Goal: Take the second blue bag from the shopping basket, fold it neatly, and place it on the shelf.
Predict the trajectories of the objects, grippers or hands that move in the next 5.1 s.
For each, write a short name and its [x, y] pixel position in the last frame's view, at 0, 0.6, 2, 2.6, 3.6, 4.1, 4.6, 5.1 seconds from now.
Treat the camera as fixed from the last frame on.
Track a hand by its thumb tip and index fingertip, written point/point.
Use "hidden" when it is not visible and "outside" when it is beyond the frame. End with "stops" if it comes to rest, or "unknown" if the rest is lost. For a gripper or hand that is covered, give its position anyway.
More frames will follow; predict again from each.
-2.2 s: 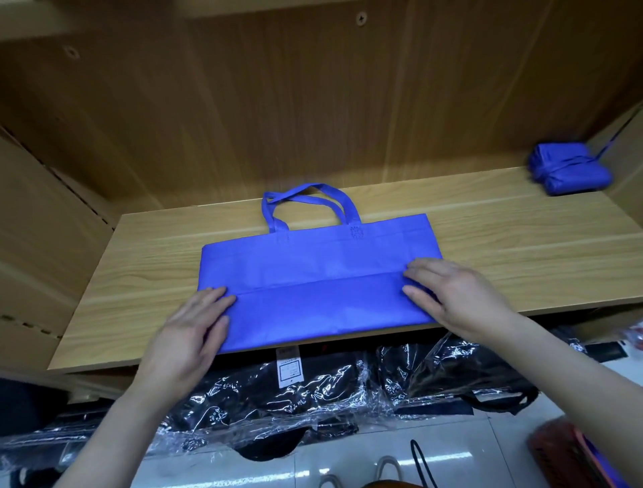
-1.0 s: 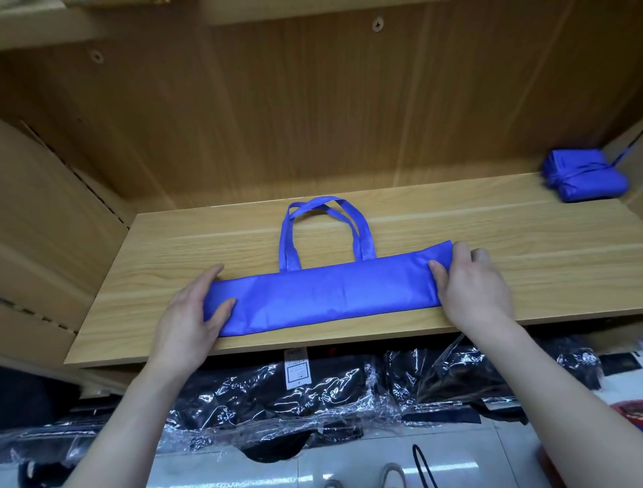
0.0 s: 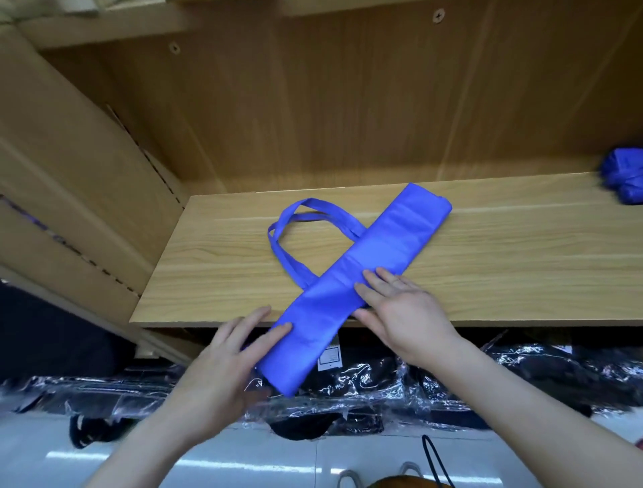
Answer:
blue fabric tote bag: [352, 282] [346, 256] [338, 271] [329, 273] [351, 272] [349, 279] [355, 280] [388, 266]
left hand: [269, 392]/[294, 322] [337, 311]/[325, 282] [328, 359]/[337, 297] [327, 289]/[308, 273] [340, 300]/[340, 257] [334, 300]/[339, 276] [341, 295]/[336, 282] [314, 292]/[297, 301]
right hand: [352, 312]/[364, 301] [352, 298]/[391, 325] [342, 271]/[360, 231] [346, 264]/[333, 238] [329, 273]/[333, 248] [372, 294]/[355, 258] [376, 294]/[369, 269] [371, 274]/[400, 264]

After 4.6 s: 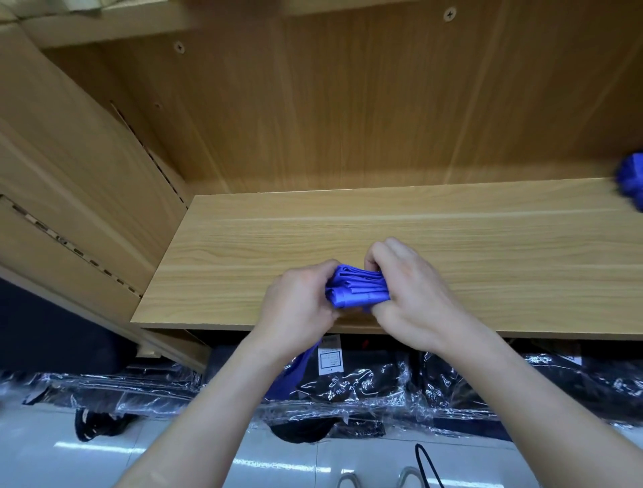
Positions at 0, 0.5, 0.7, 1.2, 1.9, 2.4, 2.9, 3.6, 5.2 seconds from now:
blue fabric tote bag: [357, 287] [391, 273] [385, 269] [382, 279] [372, 278] [383, 261] [400, 250] [413, 248] [416, 298]
left hand: [343, 301]/[338, 287] [314, 299]/[298, 306] [258, 261]/[257, 267] [270, 284]/[264, 245] [244, 294]/[297, 276] [306, 289]/[293, 277] [337, 384]/[322, 315] [346, 341]/[320, 335] [349, 339]/[302, 331]
right hand: [378, 302]/[372, 276] [373, 282]/[404, 271] [378, 286]/[400, 266] [366, 289]/[398, 261] [360, 278]/[387, 263] [372, 260]/[373, 232] [389, 235]/[399, 223] [401, 248]/[396, 229] [388, 288]/[371, 289]

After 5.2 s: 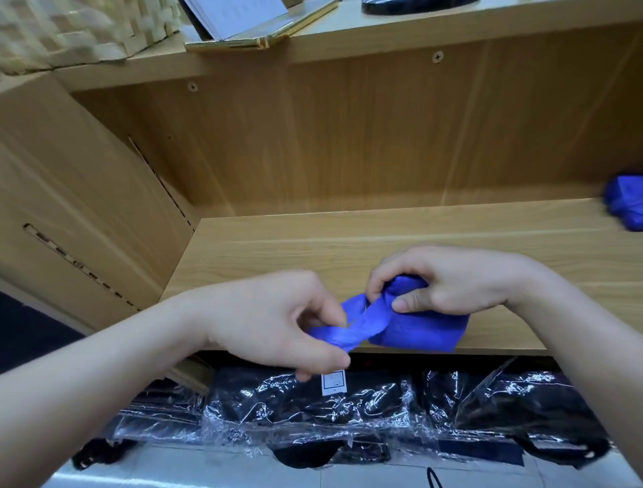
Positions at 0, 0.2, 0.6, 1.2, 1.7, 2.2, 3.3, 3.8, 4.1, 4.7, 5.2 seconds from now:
blue fabric tote bag: [414, 317] [415, 332] [378, 307] [375, 304] [377, 294] [376, 289] [377, 235] [354, 276] [386, 273] [355, 287] [358, 312]
left hand: [352, 358]/[308, 350] [350, 345]/[347, 347] unknown
right hand: [388, 307]/[371, 309] [385, 316]/[366, 311] [377, 312]/[338, 224] [370, 302]/[347, 259] [381, 289]/[367, 242] [369, 270]/[376, 243] [372, 252]/[383, 211] [369, 284]/[350, 252] [389, 258]/[389, 245] [353, 260]/[359, 269] [384, 244]/[388, 287]

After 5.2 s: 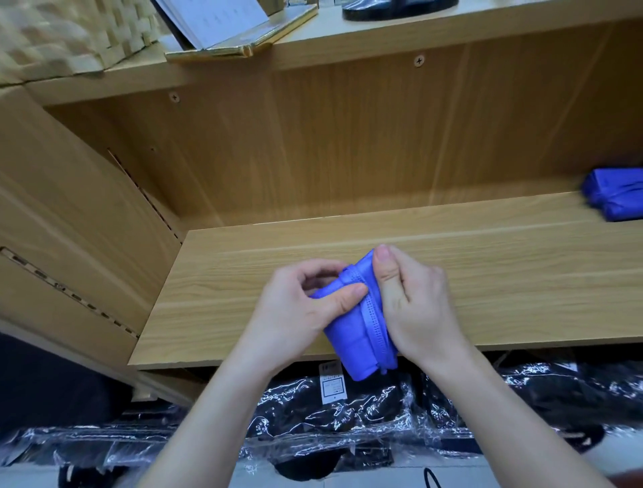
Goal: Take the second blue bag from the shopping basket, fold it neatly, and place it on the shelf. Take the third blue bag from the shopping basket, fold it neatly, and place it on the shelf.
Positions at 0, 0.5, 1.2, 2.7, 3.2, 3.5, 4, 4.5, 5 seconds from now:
blue fabric tote bag: [358, 318] [393, 287] [578, 331] outside stops
left hand: [372, 289]/[359, 270] [385, 279]/[376, 246] [597, 322]/[589, 278] outside outside outside outside outside outside
right hand: [380, 248]/[386, 290] [408, 295]/[409, 256] [617, 310]/[591, 279] outside outside outside outside outside outside

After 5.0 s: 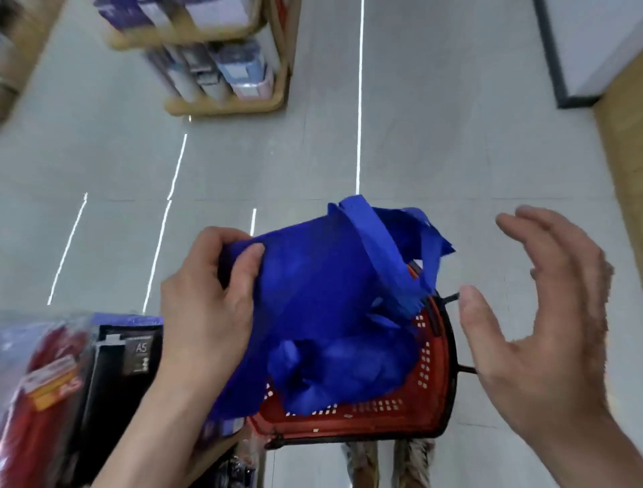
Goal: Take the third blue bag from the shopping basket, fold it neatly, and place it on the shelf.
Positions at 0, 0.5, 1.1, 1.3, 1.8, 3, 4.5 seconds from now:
blue fabric tote bag: [311, 287] [250, 10] hidden hidden hidden hidden hidden

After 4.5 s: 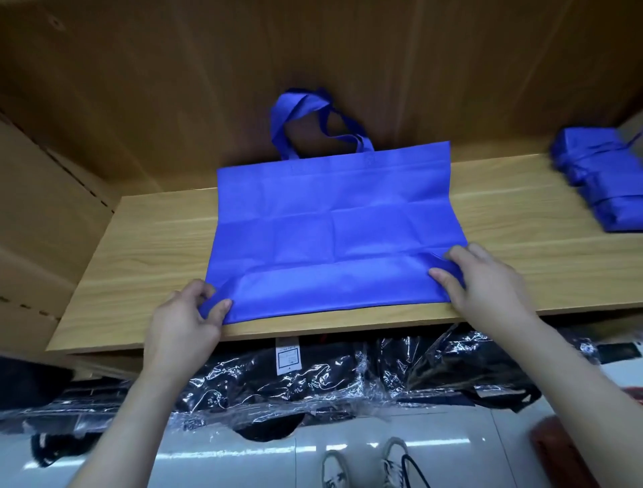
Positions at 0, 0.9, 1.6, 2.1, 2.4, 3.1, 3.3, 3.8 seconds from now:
blue fabric tote bag: [335, 233] [345, 261] [334, 269] [332, 270] [330, 275] [329, 276] [327, 278] [324, 286]
left hand: [226, 299]/[213, 296] [226, 327]/[227, 321] [222, 281]/[199, 304] [233, 300]/[242, 288] [231, 352]/[239, 290] [201, 279]/[189, 311] [200, 289]/[188, 309] [192, 322]/[231, 288]
right hand: [434, 268]/[446, 260] [468, 308]/[466, 313] [453, 258]/[475, 267] [452, 273]/[431, 263] [436, 330]/[429, 259] [444, 261]/[462, 279] [440, 254]/[462, 265] [423, 251]/[435, 254]

